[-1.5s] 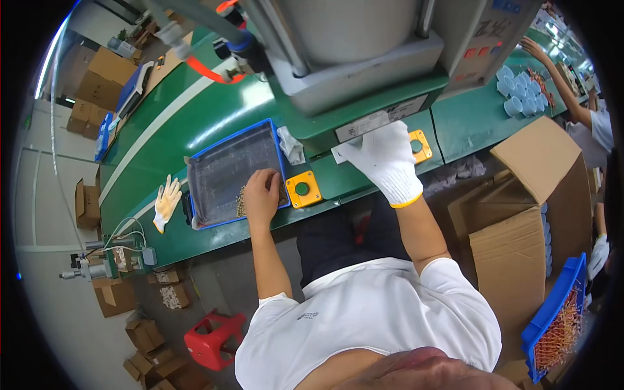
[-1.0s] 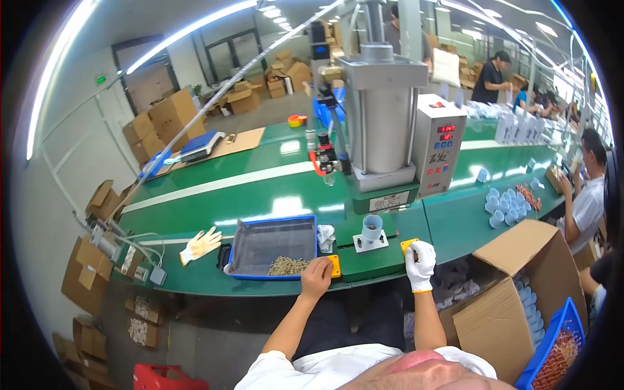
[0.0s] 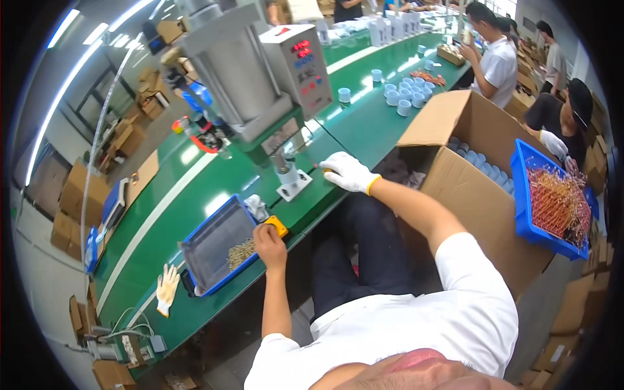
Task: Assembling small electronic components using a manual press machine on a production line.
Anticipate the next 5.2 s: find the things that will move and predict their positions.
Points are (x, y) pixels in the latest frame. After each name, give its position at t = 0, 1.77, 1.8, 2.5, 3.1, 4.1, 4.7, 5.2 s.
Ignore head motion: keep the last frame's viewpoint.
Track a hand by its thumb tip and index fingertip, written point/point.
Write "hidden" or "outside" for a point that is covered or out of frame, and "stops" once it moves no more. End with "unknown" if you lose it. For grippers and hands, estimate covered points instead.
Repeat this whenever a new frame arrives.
left hand: (271, 227)/(269, 226) (280, 215)/(276, 212) (281, 225)/(276, 223) (243, 247)/(239, 245) (243, 250)/(243, 248) (239, 253)/(240, 250) (237, 255)/(238, 252) (241, 248)/(241, 247)
right hand: (327, 176)/(323, 166) (336, 172)/(336, 164) (337, 171)/(337, 162) (348, 156)/(340, 157) (339, 166)/(335, 166) (328, 100)/(339, 93) (397, 109)/(408, 105) (325, 167)/(351, 135)

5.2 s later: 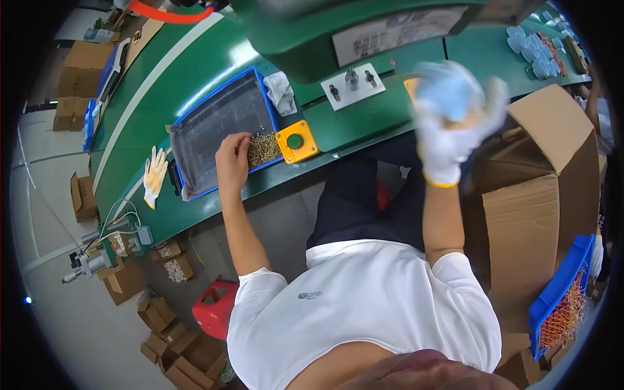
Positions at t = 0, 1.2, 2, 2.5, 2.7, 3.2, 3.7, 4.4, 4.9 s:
light blue plastic cup housing: (447, 93) (357, 72) stops
left hand: (246, 139)/(247, 137) (289, 146)/(287, 144) (304, 112)/(301, 107) (310, 105)/(306, 102) (342, 59)/(334, 51) (340, 66)/(331, 62) (341, 67)/(333, 60) (292, 142)/(285, 133) (263, 134)/(262, 123)
right hand: (420, 93)/(486, 73) (416, 88)/(416, 77) (419, 83)/(414, 74) (423, 82)/(418, 74) (428, 81)/(422, 71) (420, 81)/(416, 72) (421, 82)/(417, 74) (417, 90)/(413, 89) (426, 83)/(421, 73)

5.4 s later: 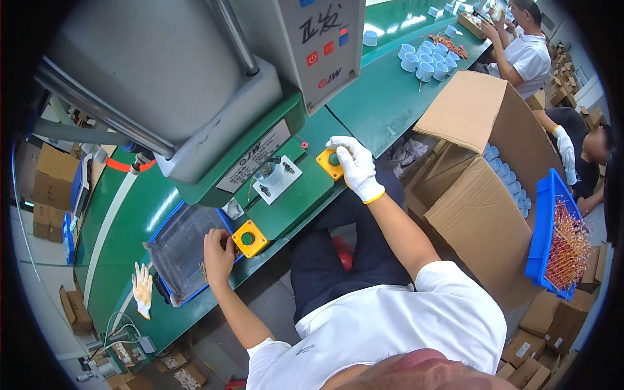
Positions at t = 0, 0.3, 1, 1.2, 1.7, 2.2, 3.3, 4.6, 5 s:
bunch of six light blue cup housings: hidden hidden (415, 59) (415, 59) (415, 59) (411, 59) (345, 101) (345, 110) (345, 110)
small bunch of light blue cup housings: hidden hidden hidden hidden (439, 56) (439, 56) (439, 56) (429, 54) (427, 48)
left hand: (230, 240)/(226, 238) (228, 241)/(226, 239) (227, 244)/(224, 242) (229, 243)/(225, 240) (223, 254)/(221, 250) (220, 255)/(219, 252) (221, 243)/(220, 241) (216, 253)/(210, 255) (218, 251)/(212, 254)
right hand: (339, 148)/(332, 142) (329, 162)/(333, 142) (343, 76)/(362, 61) (309, 60)/(321, 53) (425, 54)/(429, 48) (404, 57)/(412, 46) (338, 99)/(346, 88) (425, 48)/(432, 50) (427, 41)/(431, 44)

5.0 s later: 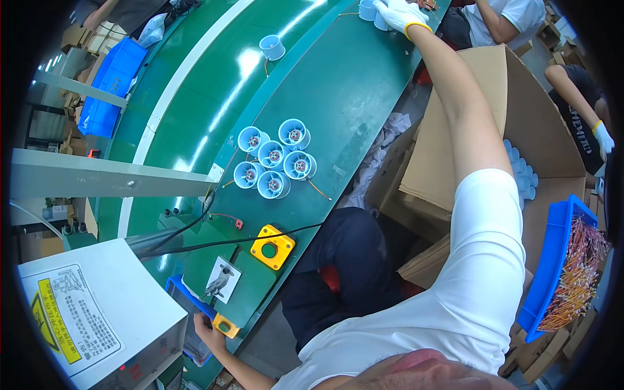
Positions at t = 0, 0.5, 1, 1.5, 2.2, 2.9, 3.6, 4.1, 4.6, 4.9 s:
light blue plastic cup housing: hidden hidden hidden (325, 113) (312, 52) (211, 301) (204, 295) stops
small bunch of light blue cup housings: (376, 13) (371, 13) (353, 24) (270, 107) (277, 105) stops
left hand: (214, 315)/(210, 319) (213, 316)/(210, 318) (219, 314)/(215, 318) (213, 306)/(210, 304) (209, 302)/(208, 303) (209, 305)/(209, 306) (224, 315)/(223, 312) (216, 295)/(216, 293) (223, 297)/(219, 298) (209, 300)/(203, 298)
right hand: (375, 2)/(383, 4) (368, 18)/(374, 14) (358, 31)/(350, 21) (280, 116)/(269, 104) (323, 30)/(303, 37) (209, 299)/(194, 287) (267, 252)/(264, 242) (262, 254)/(257, 246) (262, 248)/(256, 241) (264, 247)/(259, 238)

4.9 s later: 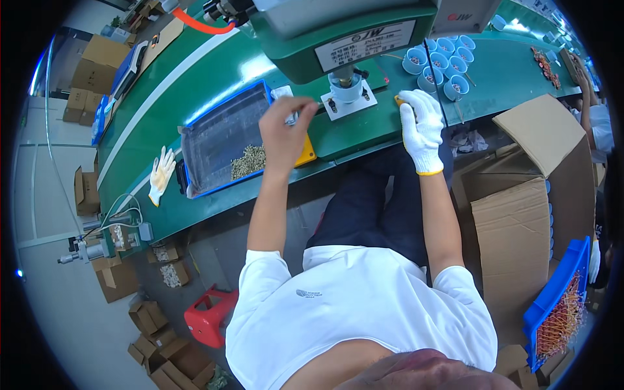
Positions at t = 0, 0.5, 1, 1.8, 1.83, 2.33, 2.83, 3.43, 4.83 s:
light blue plastic cup housing: (346, 88) (346, 88) (346, 88) (346, 88) (346, 88) (346, 88) (346, 88) (346, 88) (459, 96)
left hand: (314, 107)/(309, 102) (336, 79)/(325, 75) (327, 77)/(320, 74) (291, 139)/(288, 136) (288, 140)/(285, 138) (261, 131)/(258, 124) (267, 142)/(266, 138) (268, 149)/(268, 144) (270, 151)/(270, 146)
right hand: (403, 105)/(403, 96) (399, 105)/(400, 101) (400, 106)/(400, 101) (406, 107)/(409, 102) (405, 107)/(409, 103) (403, 110)/(408, 98) (405, 108)/(407, 98) (361, 107)/(374, 82) (454, 107)/(462, 102)

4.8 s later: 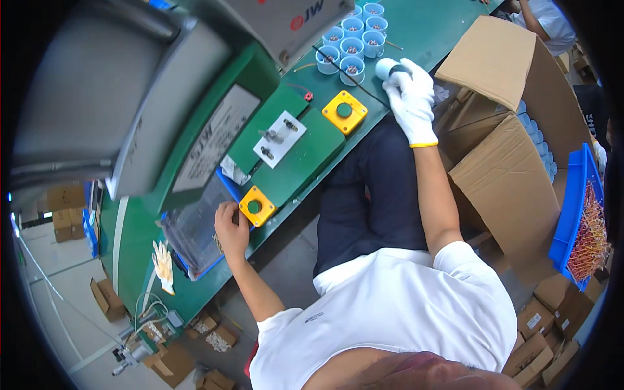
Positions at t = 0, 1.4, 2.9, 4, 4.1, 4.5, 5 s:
light blue plastic cup housing: (391, 70) (264, 131) stops
left hand: (240, 211)/(238, 206) (252, 202)/(248, 198) (259, 167)/(255, 163) (256, 182)/(248, 176) (263, 196)/(255, 193) (220, 198)/(215, 197) (217, 206)/(215, 206)
right hand: (391, 85)/(397, 75) (318, 110)/(319, 93) (338, 109)/(333, 102) (343, 103)/(340, 97) (346, 104)/(345, 99) (349, 97)/(345, 96) (351, 94)/(345, 93)

